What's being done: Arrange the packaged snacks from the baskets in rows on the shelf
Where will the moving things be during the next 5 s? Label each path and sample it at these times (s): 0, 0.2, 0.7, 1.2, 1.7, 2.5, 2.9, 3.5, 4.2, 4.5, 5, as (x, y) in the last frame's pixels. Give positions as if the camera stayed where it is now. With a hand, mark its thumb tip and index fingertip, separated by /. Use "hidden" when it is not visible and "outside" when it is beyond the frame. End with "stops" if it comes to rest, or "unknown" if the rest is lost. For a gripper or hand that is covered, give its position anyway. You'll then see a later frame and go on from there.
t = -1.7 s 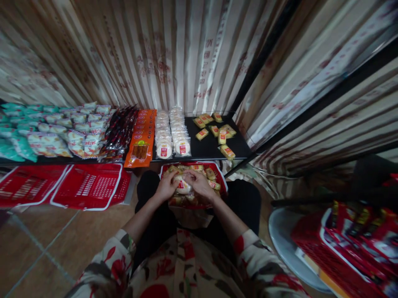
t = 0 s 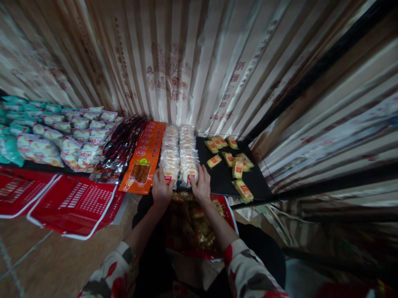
left hand: (172, 179)/(162, 166) (172, 177)/(161, 164) (174, 177)/(162, 165) (171, 182)/(162, 169) (172, 226)/(175, 215) (171, 223)/(169, 221) (173, 227)/(176, 217) (171, 182)/(175, 180) (163, 124)/(167, 123) (166, 125)/(170, 125) (168, 126)/(170, 125)
right hand: (191, 176)/(198, 165) (190, 176)/(198, 165) (186, 175)/(197, 165) (193, 191)/(200, 178) (174, 213)/(169, 202) (195, 210)/(194, 208) (195, 213)/(193, 209) (203, 184)/(199, 187) (183, 120)/(178, 119) (182, 118)/(178, 119) (180, 125)/(178, 127)

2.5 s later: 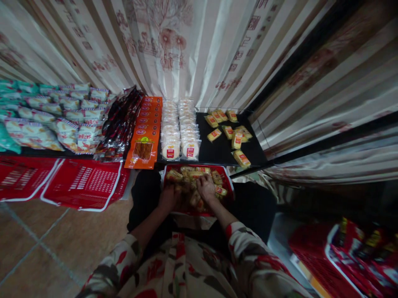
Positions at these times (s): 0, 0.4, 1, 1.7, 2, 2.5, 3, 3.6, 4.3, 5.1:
left hand: (177, 192)/(176, 191) (180, 195)/(181, 187) (176, 155)/(179, 154) (162, 99)/(166, 99) (165, 101)/(168, 101) (167, 102)/(168, 102) (167, 102)/(167, 102) (168, 103)/(169, 103) (169, 103)/(170, 105) (166, 102)/(166, 103)
right hand: (198, 180)/(197, 179) (198, 183)/(196, 179) (207, 155)/(203, 158) (182, 94)/(176, 93) (181, 92)/(176, 93) (179, 100)/(176, 102) (177, 99)/(175, 101) (176, 102)/(175, 103) (177, 103)/(173, 100) (175, 104)/(175, 105)

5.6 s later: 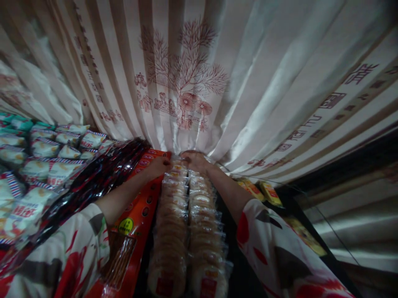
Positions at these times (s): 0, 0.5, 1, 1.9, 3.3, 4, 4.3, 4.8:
left hand: (171, 167)/(171, 168) (171, 165)/(172, 166) (173, 164)/(173, 165) (170, 177)/(167, 180) (166, 180)/(168, 180) (165, 189)/(167, 188) (165, 187)/(165, 186) (162, 199)/(164, 199)
right hand: (182, 163)/(180, 160) (181, 158)/(181, 159) (186, 159)/(181, 156) (184, 180)/(183, 181) (186, 185)/(185, 186) (184, 188)/(184, 187) (186, 191)/(186, 194) (185, 189)/(185, 191)

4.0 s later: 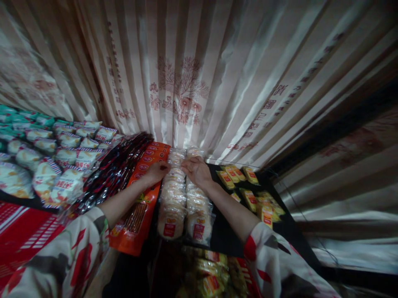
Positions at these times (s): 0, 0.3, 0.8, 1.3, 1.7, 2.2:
left hand: (168, 170)/(170, 170) (168, 168)/(168, 168) (166, 176)/(168, 177) (167, 172)/(165, 174) (166, 183)/(165, 184) (164, 181)/(162, 183)
right hand: (183, 168)/(182, 168) (184, 171)/(184, 173) (183, 169)/(184, 171) (182, 175)/(185, 179) stops

